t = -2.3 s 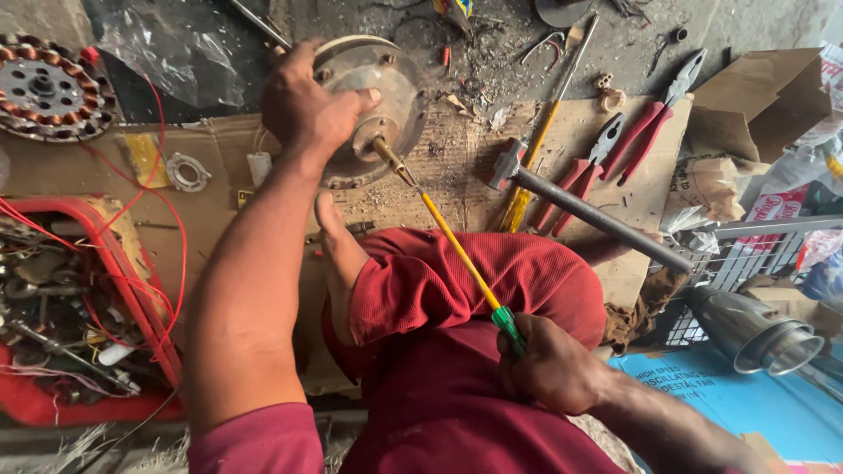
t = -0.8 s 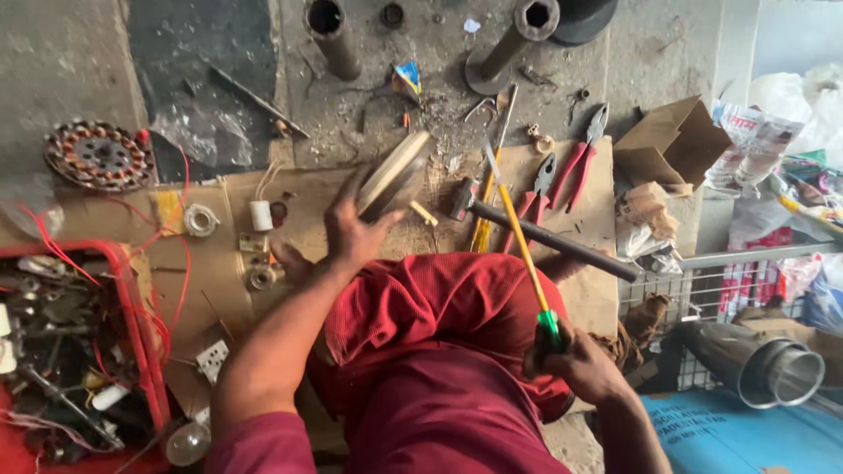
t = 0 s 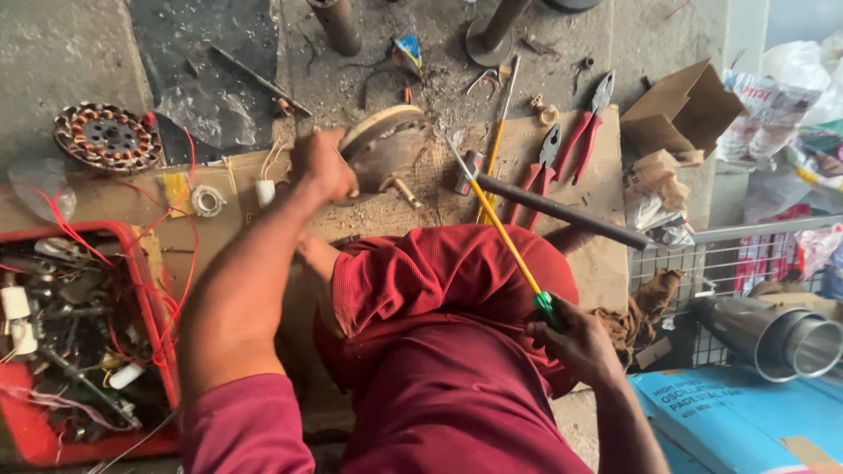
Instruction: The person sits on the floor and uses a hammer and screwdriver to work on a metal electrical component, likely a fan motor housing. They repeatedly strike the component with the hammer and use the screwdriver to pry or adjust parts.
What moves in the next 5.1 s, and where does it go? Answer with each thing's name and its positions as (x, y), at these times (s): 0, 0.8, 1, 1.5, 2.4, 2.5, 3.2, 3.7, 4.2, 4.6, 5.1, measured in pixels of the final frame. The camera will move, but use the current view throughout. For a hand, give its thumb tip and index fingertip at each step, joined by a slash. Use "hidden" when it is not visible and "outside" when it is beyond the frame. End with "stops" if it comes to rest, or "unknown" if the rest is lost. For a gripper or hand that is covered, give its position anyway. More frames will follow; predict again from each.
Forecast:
round metal fan motor housing: (385, 151) (349, 141) stops
yellow screwdriver with green handle: (511, 248) (465, 253) (461, 250) (462, 249) (452, 245) (466, 251) (454, 245) (457, 244) (475, 245) (455, 249) (438, 250)
left hand: (355, 182)/(350, 147) (360, 154)/(319, 94) (361, 153)/(320, 91) (348, 148)/(320, 91) (351, 148)/(324, 93) (349, 147)/(326, 98) (349, 133)/(322, 88) (340, 130)/(327, 87) (345, 125)/(323, 88) (346, 128)/(326, 92) (336, 137)/(319, 95)
right hand: (530, 327)/(532, 304) (499, 311)/(496, 283) (497, 308)/(494, 287) (497, 310)/(492, 287) (495, 291)/(491, 268) (509, 287)/(498, 276) (514, 321)/(507, 299) (496, 333)/(492, 321) (506, 299)/(513, 271) (505, 329)/(503, 316) (474, 343)/(474, 329)

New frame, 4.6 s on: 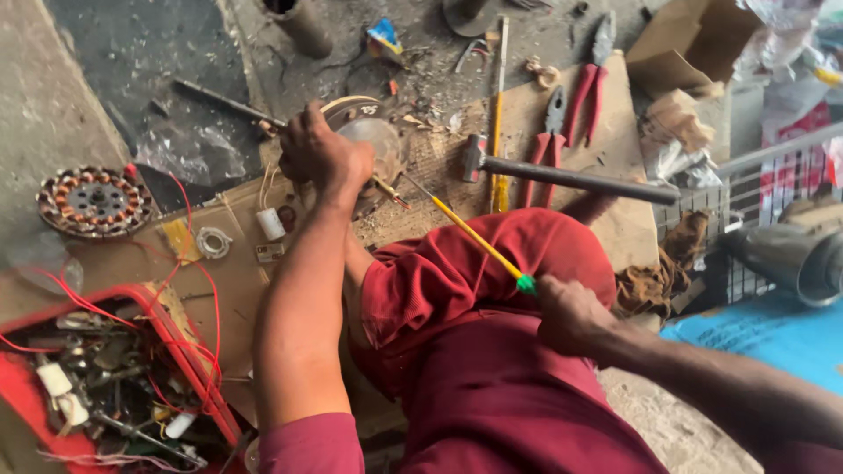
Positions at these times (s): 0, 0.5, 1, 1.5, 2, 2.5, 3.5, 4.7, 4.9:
round metal fan motor housing: (356, 147) (356, 151) (353, 154) (355, 152) (343, 154) (341, 159) (340, 159) (346, 169) (353, 170)
yellow screwdriver with green handle: (483, 244) (470, 251) (483, 249) (487, 248) (459, 248) (481, 254) (460, 257) (475, 260) (479, 260)
left hand: (352, 141)/(324, 108) (341, 151)/(317, 112) (346, 145)/(318, 109) (350, 146)/(319, 112) (336, 155)/(305, 112) (331, 147)/(304, 114) (331, 156)/(305, 117) (346, 176)/(304, 132) (362, 176)/(314, 134)
right hand: (549, 316)/(545, 303) (527, 342)/(524, 328) (546, 314)/(522, 291) (548, 323)/(547, 307) (517, 338)/(514, 321) (540, 314)/(525, 280) (516, 352)/(506, 331) (525, 298)/(517, 302) (532, 301)/(524, 296)

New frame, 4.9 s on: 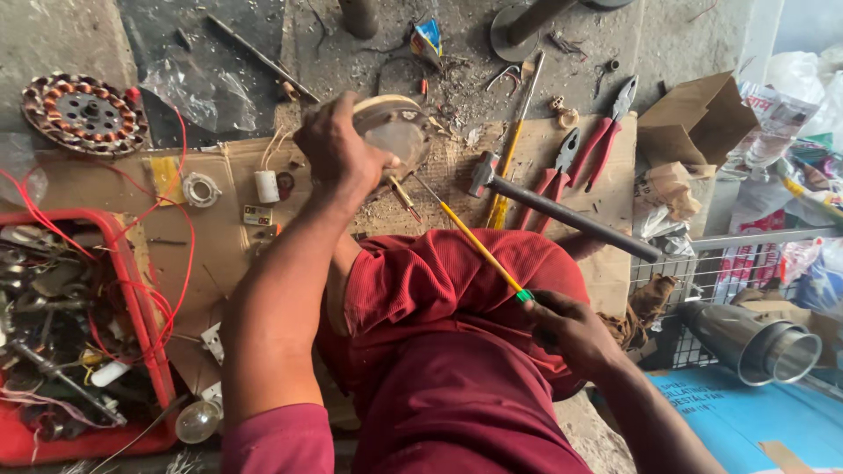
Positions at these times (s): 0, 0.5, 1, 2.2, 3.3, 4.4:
round metal fan motor housing: (386, 138) (419, 150) (413, 138) (383, 134) (386, 192) (398, 182)
yellow screwdriver with green handle: (487, 255) (541, 262) (506, 267) (491, 259) (540, 138) (526, 121)
left hand: (392, 146)/(357, 92) (444, 164)/(418, 101) (425, 147)/(387, 96) (403, 138)/(355, 87) (373, 152)/(319, 167) (377, 150)/(336, 168)
right hand: (535, 304)/(524, 299) (585, 329)/(569, 317) (551, 309)/(533, 310) (540, 302)/(522, 293) (604, 131)/(630, 99) (674, 107)/(645, 94)

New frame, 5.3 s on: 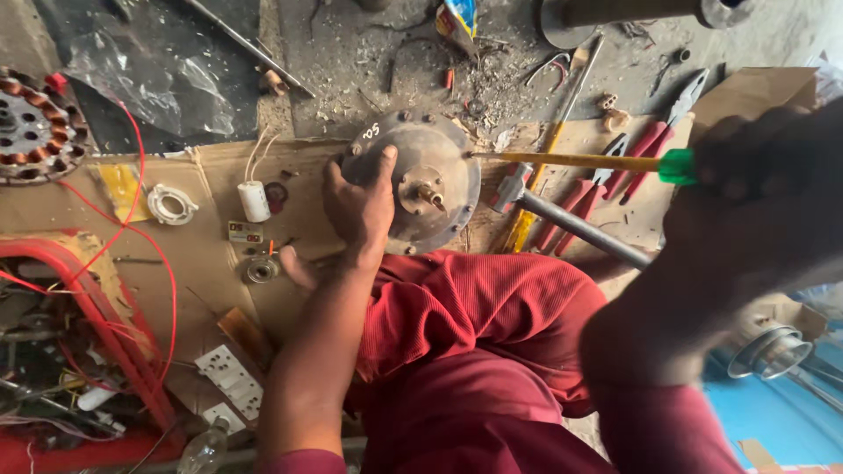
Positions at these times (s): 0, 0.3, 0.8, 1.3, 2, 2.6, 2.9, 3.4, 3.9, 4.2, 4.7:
round metal fan motor housing: (414, 182) (412, 186) (411, 189) (408, 187) (403, 189) (399, 192) (403, 188) (404, 188) (404, 189) (408, 185) (394, 189)
yellow screwdriver with green handle: (619, 162) (579, 159) (566, 229) (595, 196) (588, 277) (627, 279) (615, 261) (613, 239) (587, 245) (579, 242) (653, 280)
left hand: (389, 153)/(342, 161) (389, 150)/(347, 158) (389, 154)/(342, 159) (386, 155)/(343, 160) (397, 190)/(354, 124) (428, 197)/(322, 165) (433, 194)/(350, 147) (436, 196)/(344, 146) (436, 190)/(346, 147) (438, 181)/(349, 150) (431, 187)/(346, 137)
right hand: (821, 197)/(768, 190) (819, 185)/(761, 171) (728, 243)/(677, 214) (778, 194)/(760, 131) (647, 297)/(719, 258) (675, 284)/outside (656, 255)/(794, 264) (659, 233)/(781, 231) (698, 226)/(745, 215) (715, 229)/(681, 247) (691, 186)/(670, 134)

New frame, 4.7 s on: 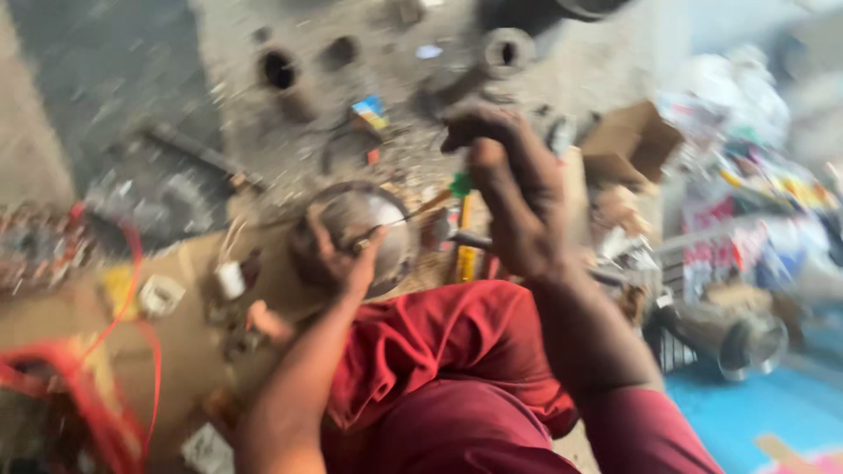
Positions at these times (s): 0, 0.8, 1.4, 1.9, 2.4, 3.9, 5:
round metal fan motor housing: (358, 240) (373, 229) (374, 232) (375, 229) (372, 232) (369, 231) (376, 229)
yellow screwdriver with green handle: (445, 196) (467, 181) (471, 182) (586, 139) (527, 210) (547, 208) (547, 208)
hammer with dark metal handle: (586, 273) (586, 273) (586, 273) (586, 273) (586, 273) (483, 311) (517, 308)
left hand: (388, 231)/(313, 206) (396, 227)/(321, 200) (399, 227)/(322, 201) (399, 227)/(321, 202) (390, 228)/(293, 230) (396, 224)/(304, 236) (399, 232)/(309, 236)
right hand: (478, 148)/(471, 125) (461, 199)/(486, 177) (478, 204)/(480, 170) (562, 180)/(565, 148) (525, 213)/(526, 200) (461, 262)/(461, 248) (479, 248)/(481, 226)

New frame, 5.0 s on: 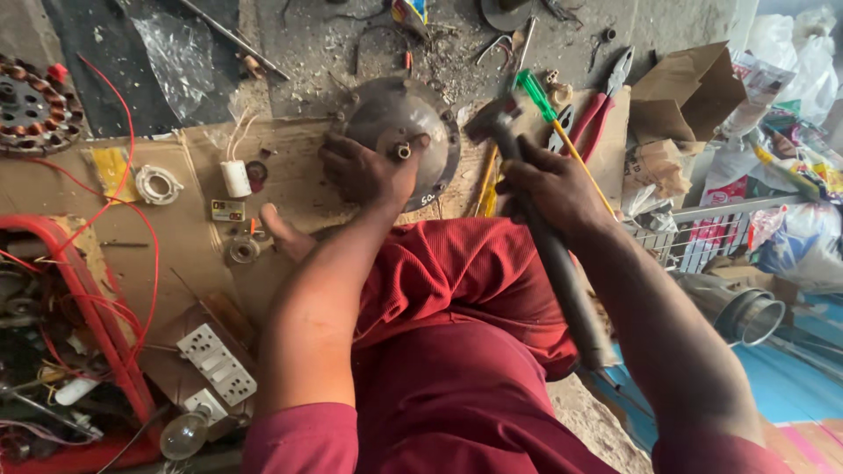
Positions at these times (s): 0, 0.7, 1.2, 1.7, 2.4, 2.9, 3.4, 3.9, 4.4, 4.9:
hammer with dark metal handle: (548, 237) (533, 226) (534, 223) (529, 224) (523, 194) stops
left hand: (423, 148)/(324, 140) (351, 170)/(340, 169) (352, 172)/(340, 165) (348, 162)/(341, 167) (352, 164)/(346, 152) (347, 161)/(329, 156) (351, 156)/(329, 154) (344, 154)/(327, 156) (334, 146)/(325, 172) (341, 147)/(325, 159)
right hand: (513, 172)/(515, 151) (514, 187)/(516, 171) (516, 186)/(518, 170) (514, 186)/(515, 172) (445, 168)/(446, 171) (449, 182)/(453, 173) (451, 186)/(455, 177) (454, 174)/(455, 176) stops

